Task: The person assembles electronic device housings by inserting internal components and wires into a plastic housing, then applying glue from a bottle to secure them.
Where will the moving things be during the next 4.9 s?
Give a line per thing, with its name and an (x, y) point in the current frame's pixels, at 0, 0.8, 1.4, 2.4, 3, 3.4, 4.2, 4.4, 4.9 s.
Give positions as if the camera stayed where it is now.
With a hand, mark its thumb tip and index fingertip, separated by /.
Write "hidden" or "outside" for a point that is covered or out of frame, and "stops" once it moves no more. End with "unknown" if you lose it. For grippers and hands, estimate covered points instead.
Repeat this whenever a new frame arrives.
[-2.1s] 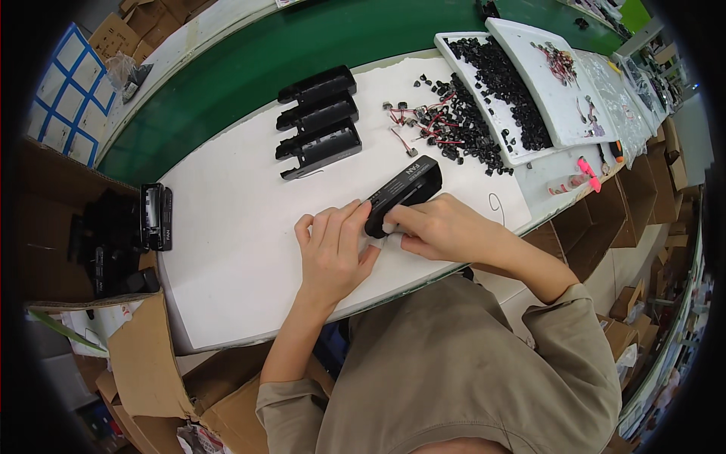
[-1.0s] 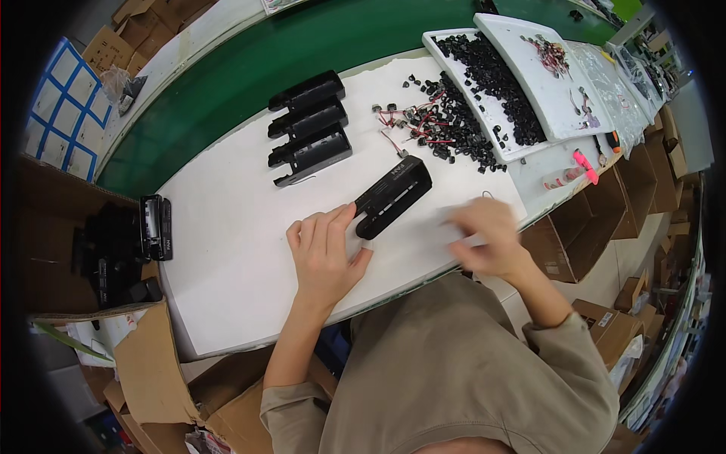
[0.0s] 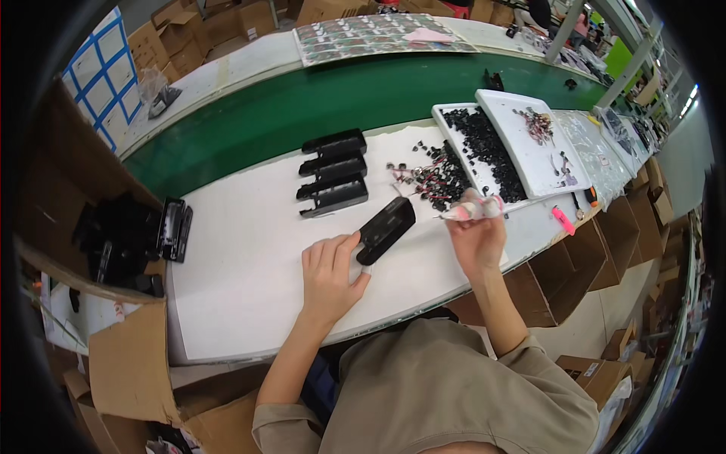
black plastic housing: (335, 195) (335, 195) (335, 195) (335, 195) (335, 195) (334, 196) (351, 200) stops
small glue bottle: (472, 210) (422, 241) (420, 240) (550, 220) stops
right hand: (488, 204)/(476, 201) (409, 244)/(414, 228) (403, 243)/(410, 230) (548, 226)/(545, 209) (532, 227)/(550, 217) (522, 241)/(536, 227) (450, 223)/(450, 210) (447, 227)/(447, 217) (452, 230)/(451, 217)

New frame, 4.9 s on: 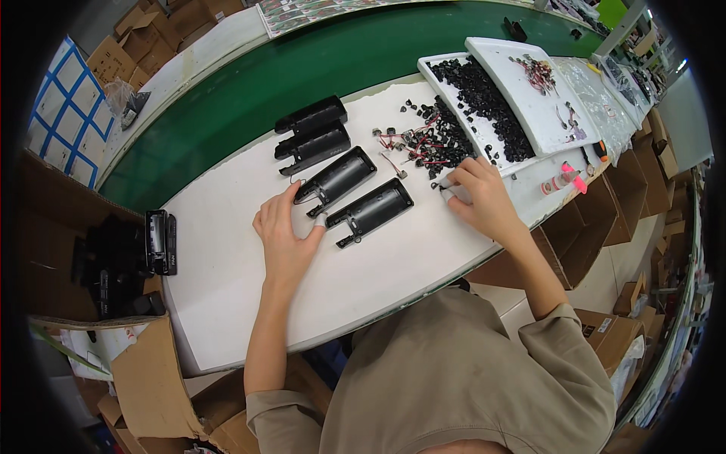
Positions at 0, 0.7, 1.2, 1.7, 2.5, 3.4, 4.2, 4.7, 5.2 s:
small glue bottle: (557, 183) (557, 183) (557, 183) (557, 183) (464, 134) (355, 171) (475, 142) (564, 178) (549, 183)
left hand: (316, 223)/(297, 184) (312, 222)/(301, 186) (316, 220)/(307, 188) (313, 220)/(300, 190) (316, 223)/(300, 191) (315, 228)/(305, 194) (313, 228)/(298, 196) (309, 226)/(290, 188) (282, 185)/(285, 158)
right hand: (455, 197)/(453, 183) (356, 191)/(346, 179) (355, 208)/(341, 198) (556, 195)/(579, 192) (483, 133)/(466, 125) (342, 185)/(349, 173) (483, 143)/(472, 132) (562, 189)/(556, 167) (537, 199)/(554, 188)

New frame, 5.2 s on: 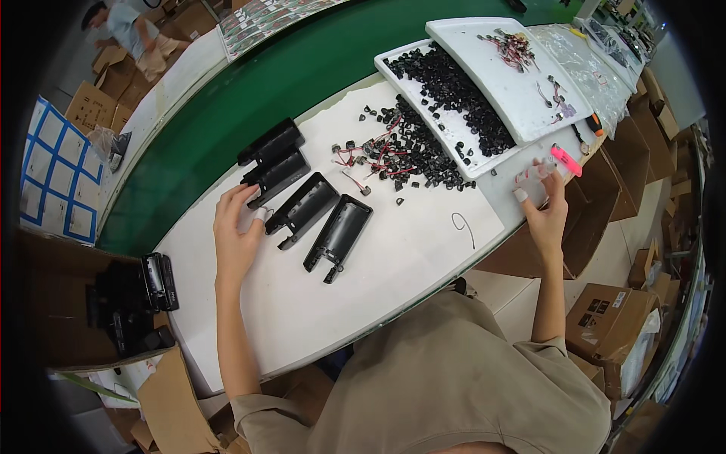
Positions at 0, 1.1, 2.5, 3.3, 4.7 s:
small glue bottle: (537, 173) (530, 176) (530, 176) (541, 169) (294, 169)
left hand: (255, 213)/(254, 187) (271, 211)/(244, 182) (274, 214)/(259, 184) (268, 219)/(253, 189) unknown
right hand: (527, 190)/(544, 175) (425, 203)/(420, 195) (301, 197)/(294, 192) (527, 180)/(560, 166) (298, 172)/(301, 162)

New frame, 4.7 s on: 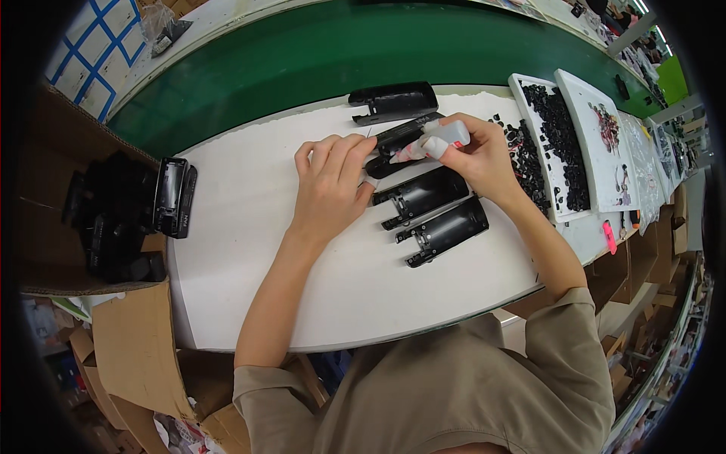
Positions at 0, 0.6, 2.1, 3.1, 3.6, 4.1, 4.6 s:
small glue bottle: (436, 141) (512, 141) (596, 226) (605, 235) stops
right hand: (428, 145)/(427, 134) (530, 146)/(509, 132) (578, 235)/(590, 228) (588, 254)/(601, 251) (534, 204)/(530, 194) (529, 205)/(528, 197) (526, 208)/(525, 200)

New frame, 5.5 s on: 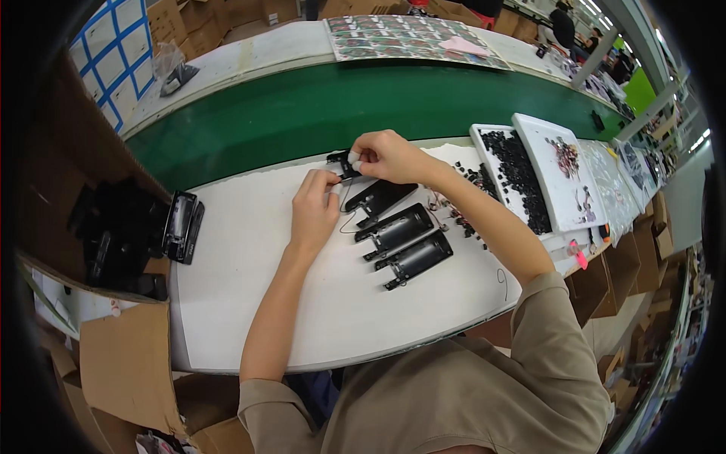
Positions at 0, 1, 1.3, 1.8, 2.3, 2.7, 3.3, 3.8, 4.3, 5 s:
black plastic housing: (345, 163) (341, 164) (354, 158) (357, 161) (355, 163) (366, 162) (358, 164) (359, 165) (359, 164) (350, 159)
small glue bottle: (565, 251) (565, 251) (565, 251) (565, 251) (562, 251) (499, 165) (387, 151) (387, 152) (388, 152) (550, 187)
right hand: (362, 166)/(358, 157) (357, 184)/(353, 178) (366, 190)/(360, 179) (556, 279)/(568, 277) (548, 253)/(576, 246) (513, 163)/(495, 153) (384, 147)/(381, 143) (384, 151)/(382, 147) (385, 150)/(383, 147) (557, 193)/(546, 183)

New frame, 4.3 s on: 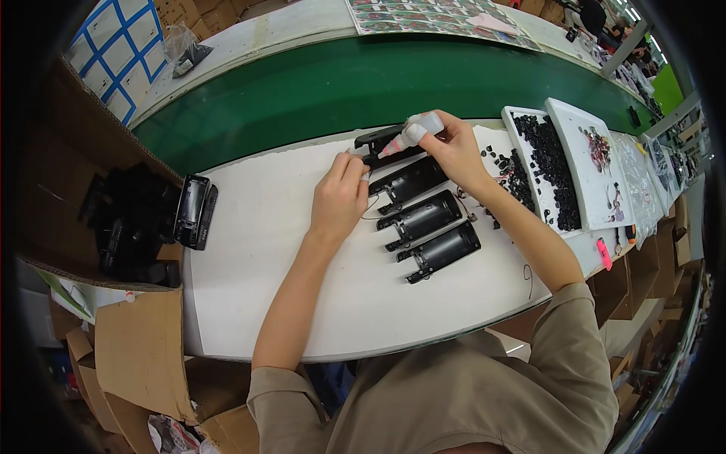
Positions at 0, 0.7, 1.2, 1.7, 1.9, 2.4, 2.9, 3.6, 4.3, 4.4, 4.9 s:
black plastic housing: (383, 144) (375, 139) (366, 143) (360, 141) (363, 131) (379, 144) (377, 146) (381, 144) (379, 146) (378, 145) (368, 146)
small glue bottle: (415, 133) (584, 183) (589, 249) (590, 251) stops
left hand: (361, 175)/(362, 169) (350, 175)/(349, 163) (351, 184)/(351, 151) (331, 143)/(360, 127) (331, 142)/(343, 131) (366, 163)/(366, 143) (373, 167)/(363, 131) (369, 166)/(370, 130) (365, 166)/(365, 130) (362, 165)/(364, 129) (354, 167)/(357, 129)
right hand: (412, 131)/(410, 128) (591, 191)/(580, 178) (575, 256)/(599, 246) (578, 257)/(607, 253) (580, 263)/(598, 256) (486, 154)/(477, 150) (481, 155)/(487, 145) (412, 145)/(405, 135) (529, 204)/(523, 185) (564, 239)/(567, 225) (588, 261)/(605, 262)

